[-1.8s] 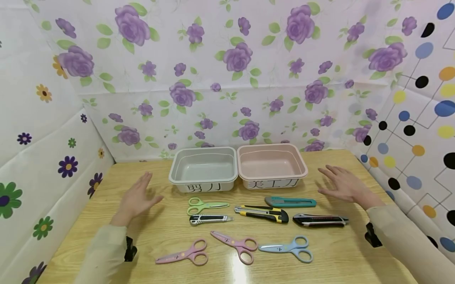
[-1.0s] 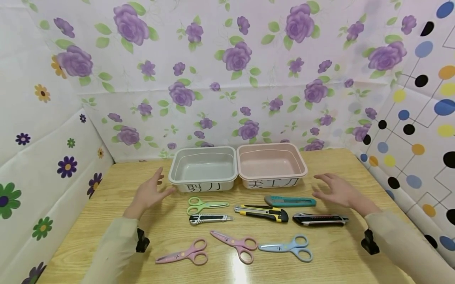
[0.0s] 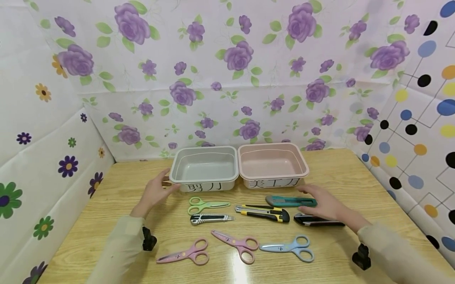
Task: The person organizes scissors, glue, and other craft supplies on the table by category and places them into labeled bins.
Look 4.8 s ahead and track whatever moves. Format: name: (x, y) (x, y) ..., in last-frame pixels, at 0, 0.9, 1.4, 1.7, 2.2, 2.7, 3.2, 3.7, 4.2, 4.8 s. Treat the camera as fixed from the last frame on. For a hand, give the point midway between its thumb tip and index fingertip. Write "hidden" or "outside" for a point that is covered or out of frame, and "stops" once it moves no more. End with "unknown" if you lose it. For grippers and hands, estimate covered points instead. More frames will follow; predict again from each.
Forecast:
blue scissors: (291, 248) (291, 248) (291, 248) (291, 248) (291, 248) (292, 248) (290, 248) (291, 237) (280, 222) (268, 205)
right hand: (293, 196) (283, 224) (290, 235) (291, 241) (292, 247) (293, 248) (292, 248) (291, 237) (282, 221) (270, 205)

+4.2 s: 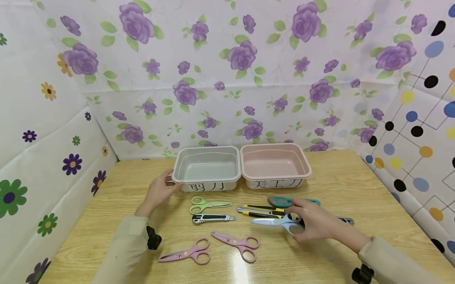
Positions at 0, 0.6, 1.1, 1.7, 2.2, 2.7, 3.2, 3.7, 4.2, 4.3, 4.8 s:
blue scissors: (282, 222) (270, 206) (263, 195) (254, 184) (246, 173) (237, 167) (232, 166) (228, 167) (224, 167) (223, 167) (220, 168)
right hand: (284, 221) (272, 205) (265, 195) (257, 184) (251, 173) (241, 168) (236, 165) (230, 168) (226, 168) (226, 168) (222, 169)

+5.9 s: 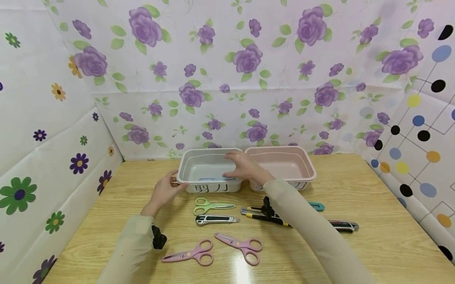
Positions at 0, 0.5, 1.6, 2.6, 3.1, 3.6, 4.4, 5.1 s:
pink scissors: (242, 245) (242, 245) (242, 245) (242, 245) (242, 246) (242, 246) (246, 245) (245, 232)
right hand: (222, 165) (227, 169) (236, 203) (245, 241) (244, 250) (246, 250) (250, 249) (250, 236)

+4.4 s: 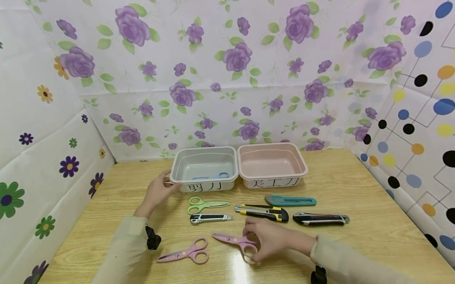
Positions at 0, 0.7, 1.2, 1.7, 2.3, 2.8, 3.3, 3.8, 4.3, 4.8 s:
pink scissors: (240, 241) (239, 229) (238, 221) (239, 210) (238, 197) (237, 189) (233, 180) (231, 174) (228, 167) (226, 163)
right hand: (244, 246) (243, 233) (244, 223) (245, 213) (244, 203) (241, 194) (238, 185) (235, 179) (232, 171) (228, 167)

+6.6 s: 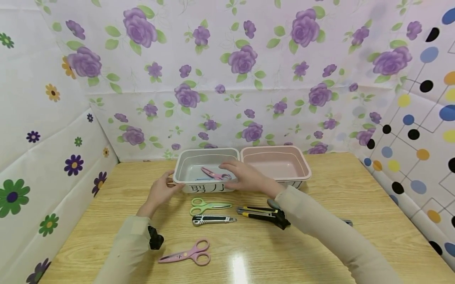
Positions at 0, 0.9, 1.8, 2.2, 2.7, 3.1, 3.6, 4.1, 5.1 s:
pink scissors: (190, 255) (190, 255) (190, 255) (190, 255) (190, 254) (193, 255) (202, 250) (211, 237) (220, 233)
right hand: (219, 175) (206, 214) (196, 237) (195, 242) (196, 250) (201, 254) (210, 249) (217, 234) (225, 226)

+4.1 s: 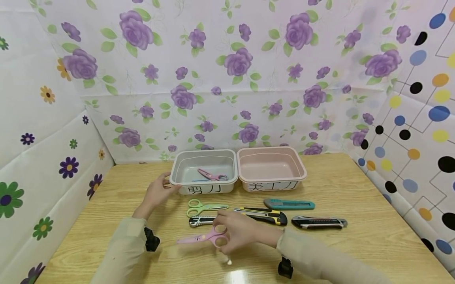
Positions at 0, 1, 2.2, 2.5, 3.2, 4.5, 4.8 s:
pink scissors: (208, 237) (217, 233) (220, 209) (220, 204) (221, 193) (223, 168) (222, 168)
right hand: (214, 235) (221, 226) (221, 204) (222, 200) (223, 188) (220, 162) (219, 161)

